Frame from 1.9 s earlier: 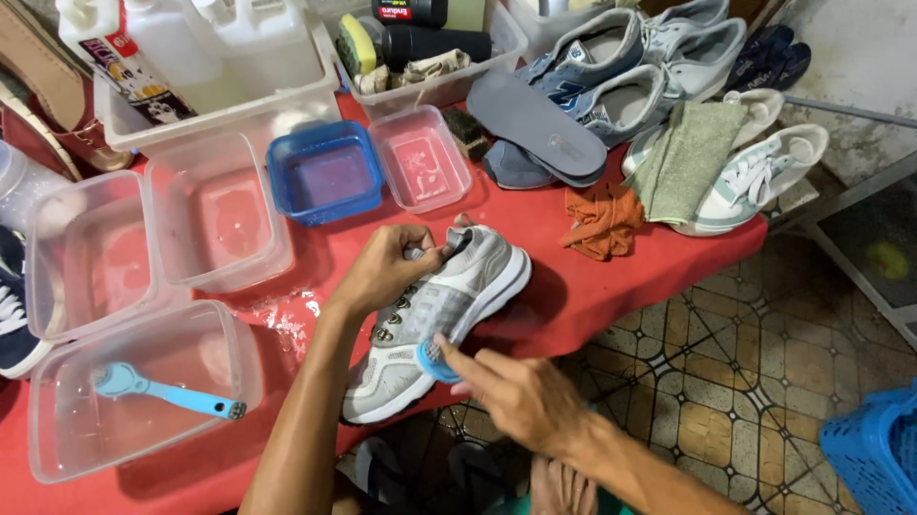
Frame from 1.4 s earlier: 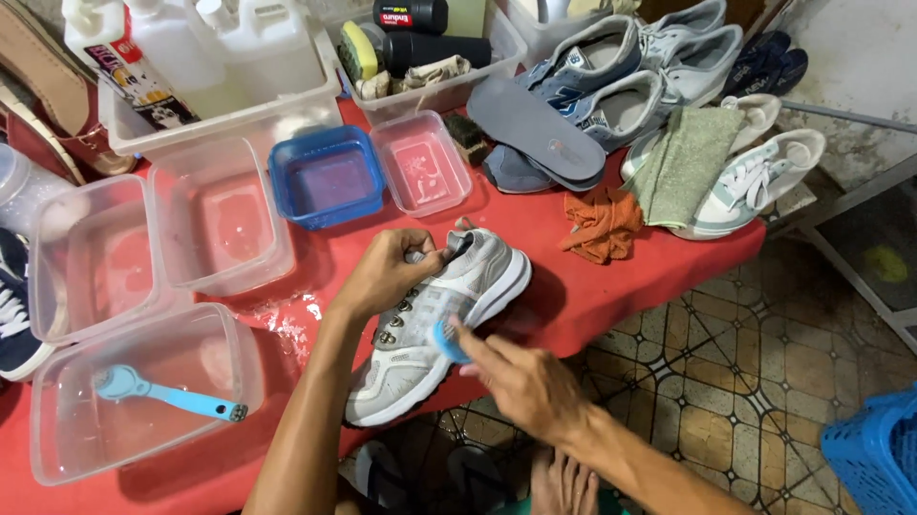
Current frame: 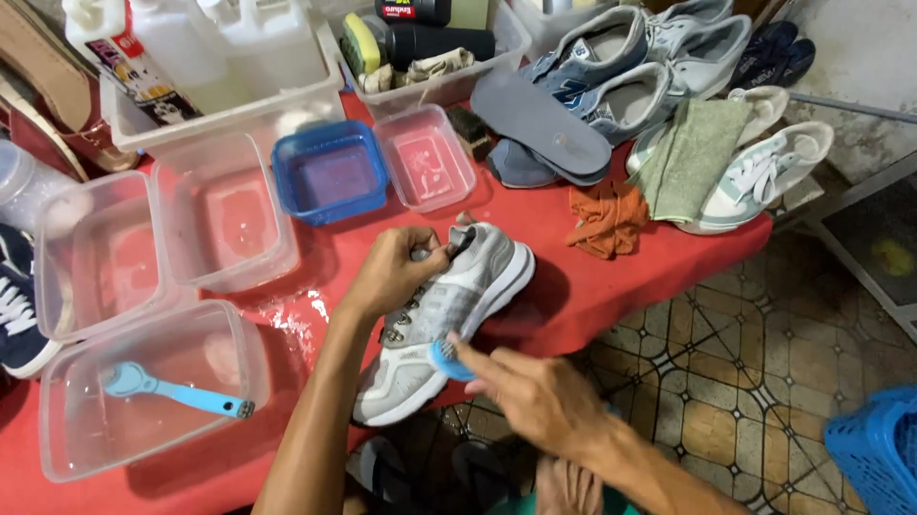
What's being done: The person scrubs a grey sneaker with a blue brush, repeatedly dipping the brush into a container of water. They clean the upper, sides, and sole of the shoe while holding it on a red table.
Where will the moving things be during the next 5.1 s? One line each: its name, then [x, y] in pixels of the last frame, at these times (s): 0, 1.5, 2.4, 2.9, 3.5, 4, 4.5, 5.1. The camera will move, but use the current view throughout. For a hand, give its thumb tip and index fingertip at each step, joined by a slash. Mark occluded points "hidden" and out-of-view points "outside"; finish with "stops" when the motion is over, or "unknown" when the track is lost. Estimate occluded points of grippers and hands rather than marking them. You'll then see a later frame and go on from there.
grey sneaker: [446, 318] [435, 344] [431, 353] [429, 350] [437, 346] [434, 347] [440, 345] [443, 343]
blue long-handled brush: [458, 365] [466, 409] [509, 383] [502, 392] [474, 414] [462, 377] [460, 391] [455, 400]
left hand: [443, 260]/[427, 278] [466, 281]/[465, 278] [462, 280]/[460, 278] [459, 281]/[460, 279] [459, 278]/[455, 278] [464, 277]/[462, 273] stops
right hand: [483, 373]/[461, 326] [454, 416]/[437, 368] [473, 391]/[448, 327] [466, 404]/[435, 349] [451, 414]/[421, 377] [467, 401]/[457, 355] [475, 405]/[466, 364] [471, 416]/[463, 372]

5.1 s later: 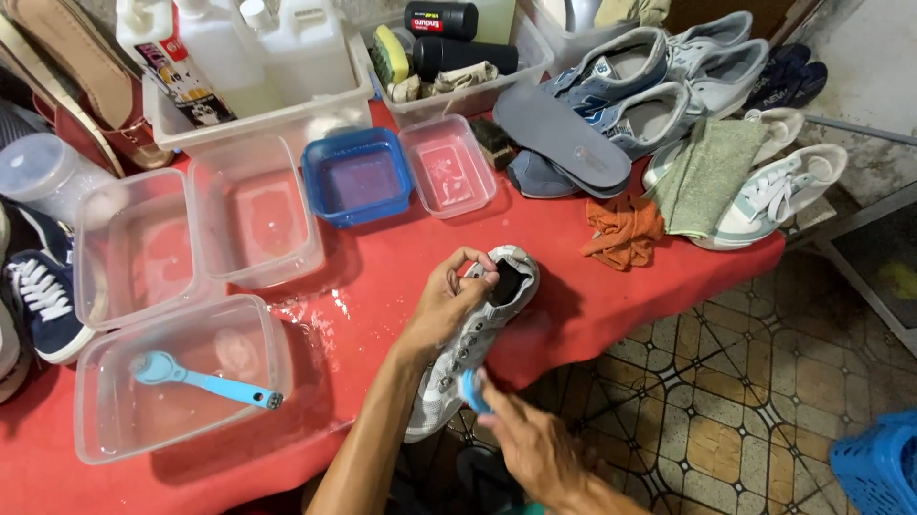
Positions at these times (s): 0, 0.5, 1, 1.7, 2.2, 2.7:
blue long-handled brush: [477, 396] [513, 354] [480, 388] [482, 399] [520, 360] [473, 400]
right hand: [492, 412]/[486, 369] [509, 386]/[507, 352] [488, 406]/[488, 369] [494, 412]/[490, 366] [508, 382]/[507, 350] [496, 406]/[482, 368]

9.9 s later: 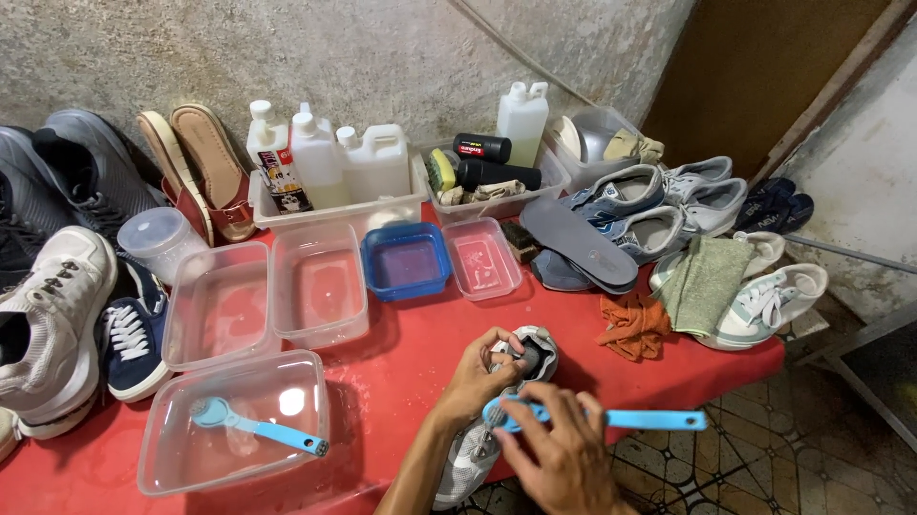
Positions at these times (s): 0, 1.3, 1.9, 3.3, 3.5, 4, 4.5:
grey sneaker: [490, 421] [492, 422] [492, 415] [497, 383] [497, 392] [492, 372] [490, 366]
blue long-handled brush: [596, 418] [602, 407] [589, 418] [594, 431] [594, 422] [570, 374] [564, 380]
left hand: [528, 362]/[522, 353] [526, 362]/[523, 354] [527, 361]/[523, 354] [524, 441]/[476, 377] [486, 480]/[467, 394] [472, 455]/[453, 383] [475, 454]/[443, 390]
right hand: [496, 436]/[501, 403] [497, 438]/[493, 407] [488, 455]/[484, 424] [554, 435]/[555, 413] [554, 430]/[555, 404] [506, 394]/[507, 360] [484, 398]/[485, 367]

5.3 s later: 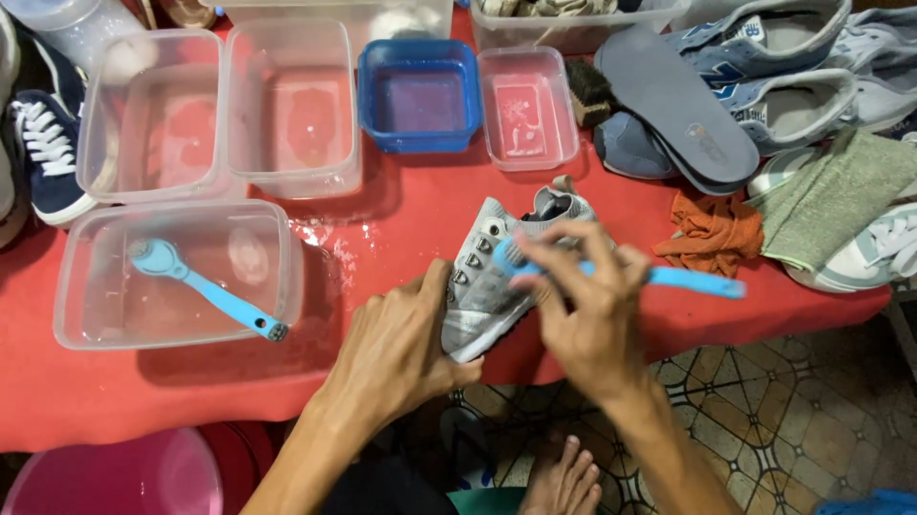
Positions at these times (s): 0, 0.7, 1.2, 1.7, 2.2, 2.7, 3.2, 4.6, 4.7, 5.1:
grey sneaker: [502, 275] [519, 268] [517, 268] [510, 270] [521, 263] [521, 264] [514, 265] [513, 261] [513, 258] [514, 249]
blue long-handled brush: [619, 272] [588, 303] [602, 290] [644, 269] [591, 291] [602, 292] [631, 283] [645, 299] [626, 299] [608, 294]
left hand: [475, 375]/[439, 295] [473, 376]/[440, 298] [474, 375]/[438, 296] [476, 374]/[441, 293] [477, 371]/[443, 295] [479, 369]/[441, 293] [478, 365]/[441, 285] [483, 355]/[438, 288] [480, 355]/[437, 289] [475, 355]/[436, 275]
right hand: [509, 285]/[501, 252] [487, 322]/[479, 280] [498, 304]/[501, 258] [519, 290]/[519, 257] [485, 318]/[478, 276] [489, 323]/[476, 283] [519, 293]/[525, 253] [537, 293]/[541, 256] [527, 304]/[527, 265] [510, 314]/[503, 286]

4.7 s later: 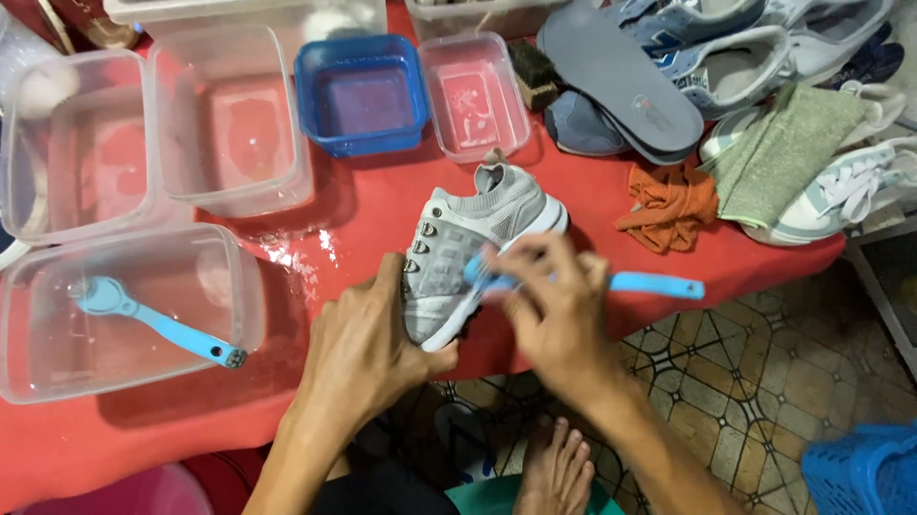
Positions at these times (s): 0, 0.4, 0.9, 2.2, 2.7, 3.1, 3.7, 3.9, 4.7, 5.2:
grey sneaker: [471, 252] [472, 243] [464, 247] [488, 260] [486, 266] [489, 264] stops
blue long-handled brush: [585, 280] [567, 278] [603, 244] [575, 280] [582, 261] [555, 287] [553, 301] [581, 267] [562, 264] [553, 264]
left hand: [449, 353]/[398, 292] [444, 354]/[396, 278] [437, 342]/[396, 285] [462, 374]/[415, 302] [467, 378]/[414, 306] [457, 379]/[415, 303] [457, 368]/[412, 304] [460, 368]/[408, 302] [456, 368]/[410, 298] [451, 368]/[410, 299]
right hand: [490, 297]/[485, 257] [474, 308]/[462, 281] [487, 272]/[477, 242] [481, 306]/[470, 256] [474, 283]/[454, 242] [464, 321]/[434, 278] [460, 322]/[445, 275] [485, 288]/[475, 264] [477, 298]/[449, 270] [466, 304]/[434, 268]

